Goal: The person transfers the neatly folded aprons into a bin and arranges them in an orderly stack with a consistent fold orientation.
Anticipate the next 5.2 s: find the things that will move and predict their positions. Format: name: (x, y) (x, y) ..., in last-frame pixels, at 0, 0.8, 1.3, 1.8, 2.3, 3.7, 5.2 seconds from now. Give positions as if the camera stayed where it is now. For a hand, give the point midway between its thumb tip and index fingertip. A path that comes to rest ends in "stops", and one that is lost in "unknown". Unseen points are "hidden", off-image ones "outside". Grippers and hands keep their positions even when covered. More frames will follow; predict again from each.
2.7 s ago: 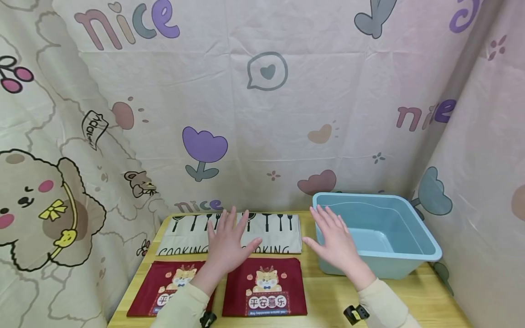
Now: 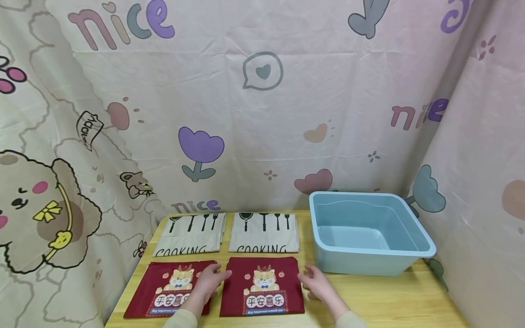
folded red apron with dog print: (262, 286) (262, 286) (263, 285) (262, 285) (263, 283) (253, 266) (269, 240)
left hand: (219, 272) (221, 277) (221, 277) (222, 276) (221, 276) (206, 259) (218, 231)
right hand: (299, 273) (296, 274) (297, 274) (293, 276) (292, 274) (284, 256) (306, 230)

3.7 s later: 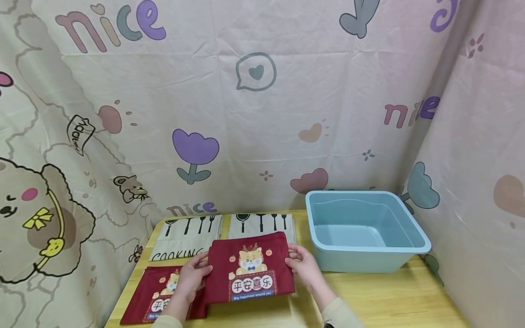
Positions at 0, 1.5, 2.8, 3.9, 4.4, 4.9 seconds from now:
folded red apron with dog print: (250, 268) (265, 241) (317, 231) (353, 217) (358, 214) (361, 215)
left hand: (203, 262) (215, 233) (265, 221) (304, 204) (311, 202) (315, 204)
right hand: (281, 256) (303, 230) (355, 221) (390, 208) (395, 205) unknown

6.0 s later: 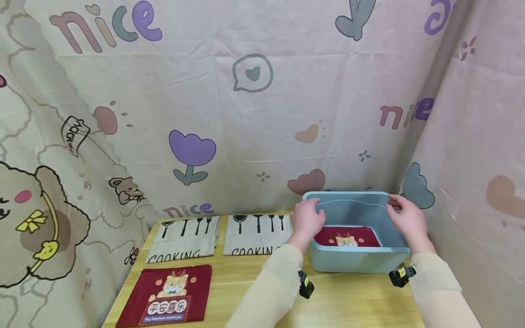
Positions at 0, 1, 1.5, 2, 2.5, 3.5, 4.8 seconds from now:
left hand: (318, 205) (301, 216) (283, 222) (259, 232) (232, 239) (184, 264) (168, 290)
right hand: (386, 203) (358, 214) (337, 225) (315, 234) (296, 245) (268, 272) (259, 278)

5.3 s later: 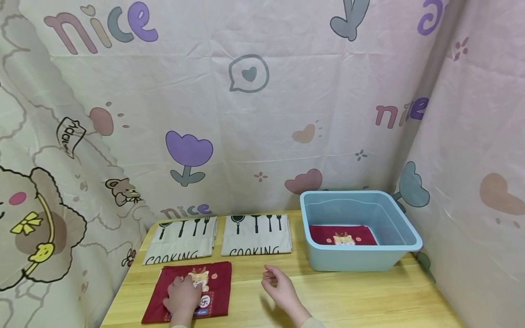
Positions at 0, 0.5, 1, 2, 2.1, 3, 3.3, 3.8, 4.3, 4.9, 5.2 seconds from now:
folded red apron with dog print: (189, 292) (218, 287) (239, 287) (240, 287) (240, 287) (240, 288) (240, 288) (242, 286) (241, 274) (240, 264) (241, 258)
left hand: (189, 286) (214, 283) (235, 284) (194, 278) (194, 278) (197, 280) (198, 282) (199, 279) (195, 268) (192, 256) (193, 249)
right hand: (258, 277) (262, 276) (267, 275) (272, 274) (272, 274) (271, 276) (270, 276) (270, 272) (271, 261) (274, 248) (276, 242)

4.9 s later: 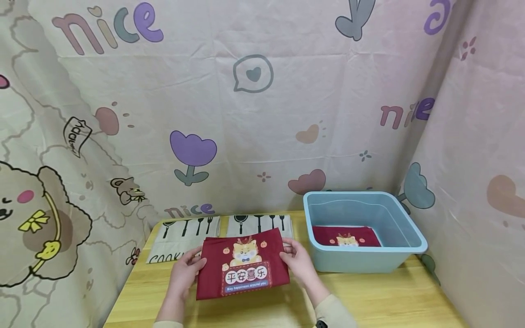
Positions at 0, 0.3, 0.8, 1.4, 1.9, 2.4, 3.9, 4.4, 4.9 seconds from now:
folded red apron with dog print: (244, 264) (245, 258) (254, 246) (277, 234) (301, 229) (325, 225) (352, 214) (344, 237) (344, 237)
left hand: (196, 256) (196, 248) (204, 237) (229, 225) (253, 220) (277, 215) (310, 203) stops
right hand: (277, 249) (279, 242) (288, 231) (312, 220) (335, 215) (358, 212) (385, 201) (388, 204) (379, 200)

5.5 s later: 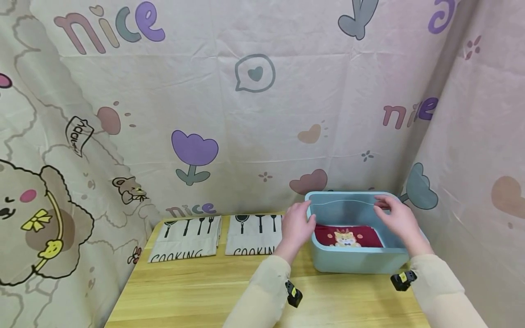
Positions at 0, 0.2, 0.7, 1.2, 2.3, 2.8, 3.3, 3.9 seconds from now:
folded white apron with utensil print: (260, 234) (260, 234) (260, 234) (260, 234) (261, 234) (260, 238) (258, 246) (256, 257)
left hand: (309, 208) (305, 212) (288, 220) (266, 228) (244, 256) (242, 261) (238, 269) (234, 283)
right hand: (373, 204) (367, 207) (342, 211) (316, 211) (284, 226) (280, 228) (276, 232) (276, 238)

